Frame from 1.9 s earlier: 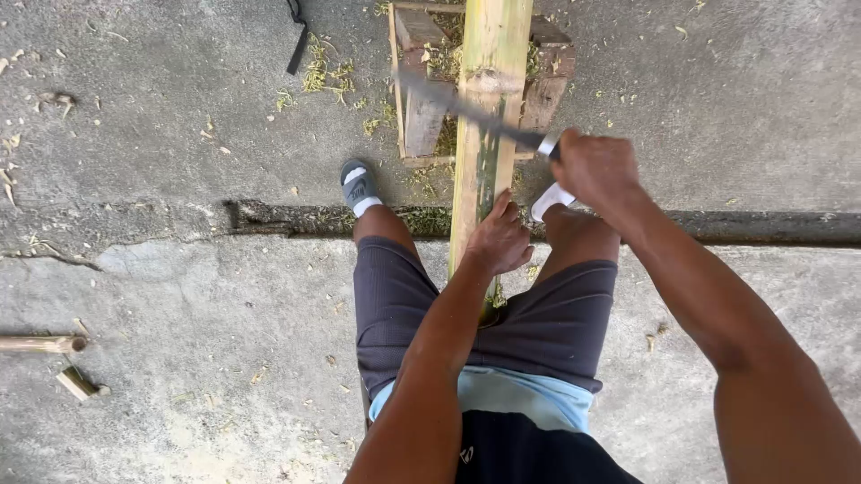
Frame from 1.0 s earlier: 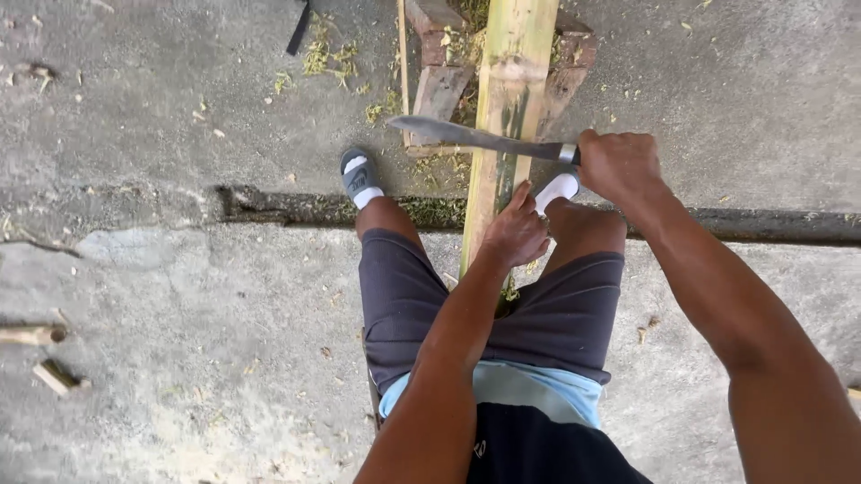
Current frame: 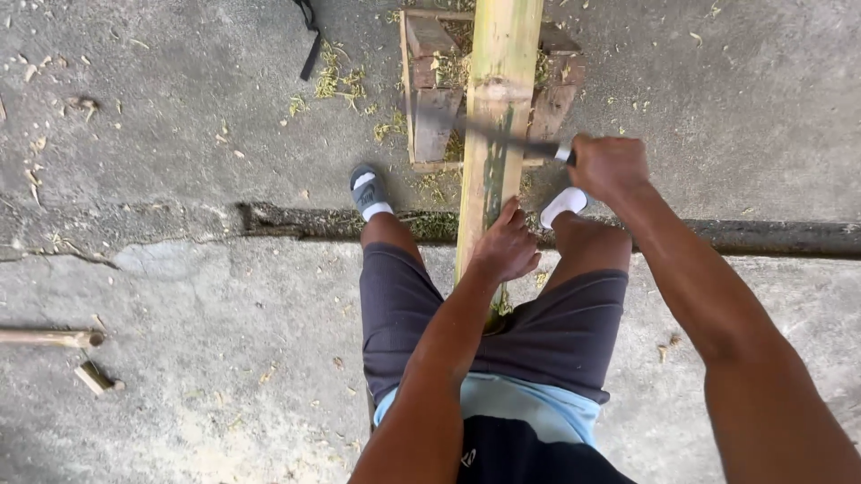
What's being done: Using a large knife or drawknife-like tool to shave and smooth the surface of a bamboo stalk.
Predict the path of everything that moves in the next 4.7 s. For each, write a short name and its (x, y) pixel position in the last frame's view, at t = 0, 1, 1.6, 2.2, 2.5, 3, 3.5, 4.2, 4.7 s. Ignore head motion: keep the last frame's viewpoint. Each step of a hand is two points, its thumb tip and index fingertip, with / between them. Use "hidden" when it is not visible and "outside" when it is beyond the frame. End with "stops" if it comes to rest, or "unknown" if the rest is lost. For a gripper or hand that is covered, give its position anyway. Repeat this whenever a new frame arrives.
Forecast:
long machete with dark handle: (509, 138) (521, 93) (492, 158) (506, 146) (520, 127) (502, 131) (573, 46) (665, 10) (532, 47)
thick shaved bamboo stalk: (495, 137) (490, 146) (490, 134) (492, 136) (493, 137) (495, 141) (493, 145) (499, 137) (478, 116)
left hand: (542, 254)/(511, 247) (534, 249)/(503, 244) (538, 249)/(505, 247) (539, 249)/(506, 246) (538, 247)/(507, 248) (538, 247)/(507, 243) (539, 252)/(511, 252) (539, 252)/(512, 241) (507, 107)/(495, 112)
right hand: (580, 157)/(592, 148) (588, 147)/(603, 152) (590, 159)/(598, 155) (591, 159)/(599, 150) (595, 148)/(604, 140) (585, 151)/(595, 145) (620, 90)/(636, 91) (653, 56)/(677, 47) (564, 102)/(566, 112)

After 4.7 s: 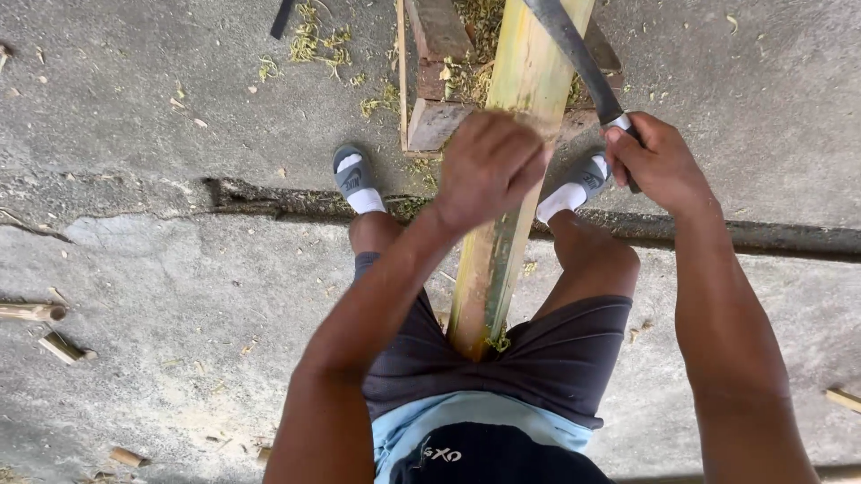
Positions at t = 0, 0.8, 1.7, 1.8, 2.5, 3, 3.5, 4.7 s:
long machete with dark handle: (581, 56) (604, 66) (579, 77) (530, 98) (568, 94) (611, 81) (559, 89) (517, 108)
left hand: (553, 150)/(536, 152) (545, 261)/(525, 263) (529, 257)/(522, 260) (531, 257)/(522, 260) (532, 254)/(522, 255) (535, 258)/(523, 259) (537, 255)/(524, 258) (556, 247)/(541, 228)
right hand: (611, 131)/(609, 139) (598, 118)/(612, 133) (593, 151)/(604, 172) (588, 163)/(609, 179) (592, 173)/(600, 187) (605, 153)/(612, 171) (601, 155)/(616, 175) (555, 196)/(575, 183)

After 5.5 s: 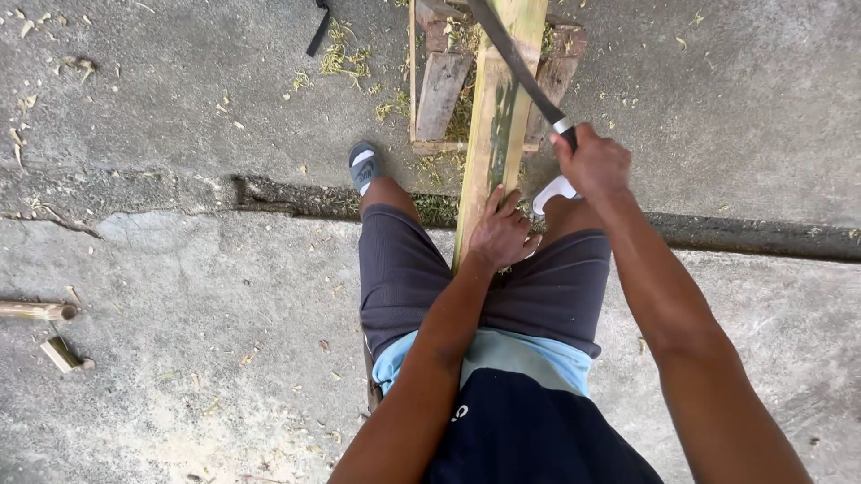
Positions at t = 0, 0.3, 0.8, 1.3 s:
long machete with dark handle: (522, 73) (516, 76) (512, 109) (518, 109)
right hand: (552, 137)/(576, 147) (549, 148)/(575, 152) (561, 155)/(588, 153) (557, 179)/(582, 175)

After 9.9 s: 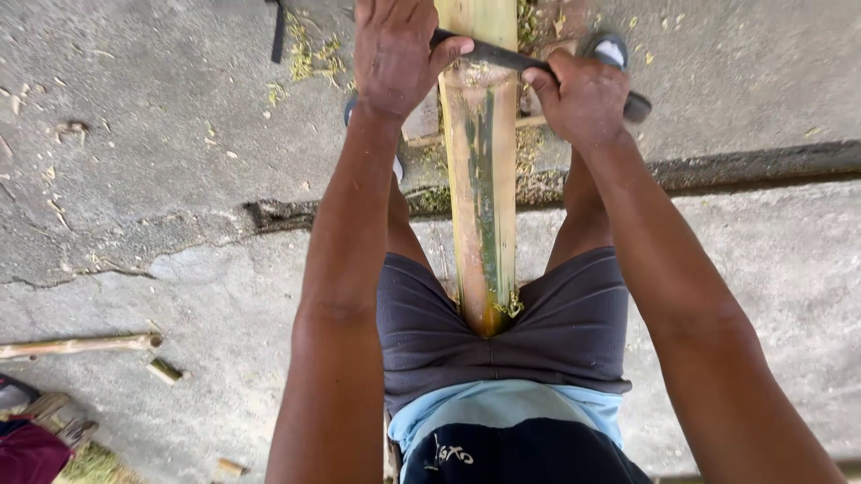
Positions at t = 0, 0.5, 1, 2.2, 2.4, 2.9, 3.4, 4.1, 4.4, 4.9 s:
long machete with dark handle: (491, 54) (484, 37) (467, 78) (477, 124) (502, 37) (483, 70) (484, 91) (517, 29) (496, 36) (496, 23)
thick shaved bamboo stalk: (480, 151) (483, 133) (490, 131) (495, 145) (494, 143) (493, 147) (495, 141) (494, 141) (497, 138) (496, 130)
left hand: (475, 44)/(430, 18) (546, 214)/(525, 203) (542, 203)/(526, 203) stops
right hand: (524, 71)/(553, 81) (518, 63)/(535, 83) (510, 103)/(533, 98) (513, 105)/(548, 100) (531, 80)/(564, 85) (528, 95)/(559, 100) (528, 97)/(568, 97) (541, 64)/(537, 91) (536, 50)/(533, 72) (533, 50)/(538, 76)

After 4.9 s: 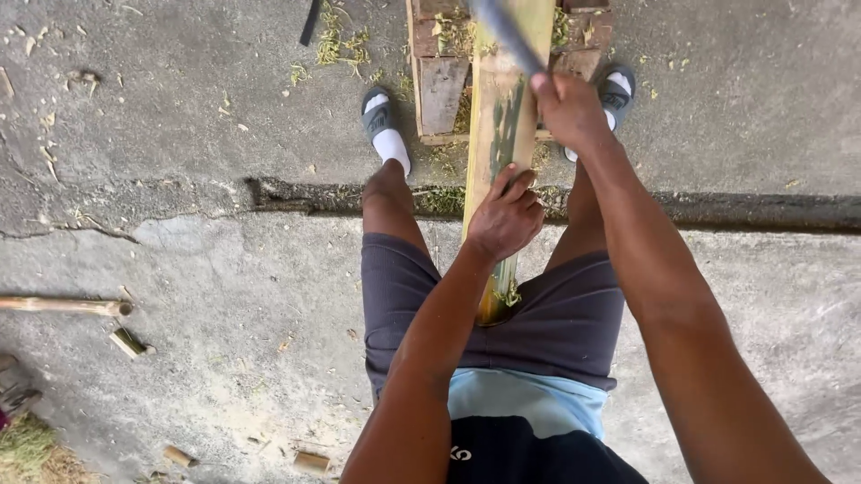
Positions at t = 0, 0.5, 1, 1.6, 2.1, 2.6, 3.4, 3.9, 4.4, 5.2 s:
long machete with dark handle: (514, 40) (526, 27) (538, 28) (550, 92) (507, 104) (576, 4) (490, 96) (514, 87) (534, 79) (523, 102)
left hand: (541, 215)/(525, 215) (539, 213)/(526, 212) (543, 215)/(535, 212) (553, 216)/(547, 203) (539, 246)/(527, 248) (538, 232)/(527, 218) (531, 232)/(520, 203) (539, 245)/(530, 230) stops
right hand: (545, 68)/(546, 94) (550, 50)/(563, 77) (561, 48)/(571, 75) (581, 138)/(622, 138) (538, 122)/(581, 123) (584, 35)/(616, 59) (542, 147)/(568, 131) (544, 154)/(580, 157) (549, 153)/(589, 155) (539, 156)/(580, 150)

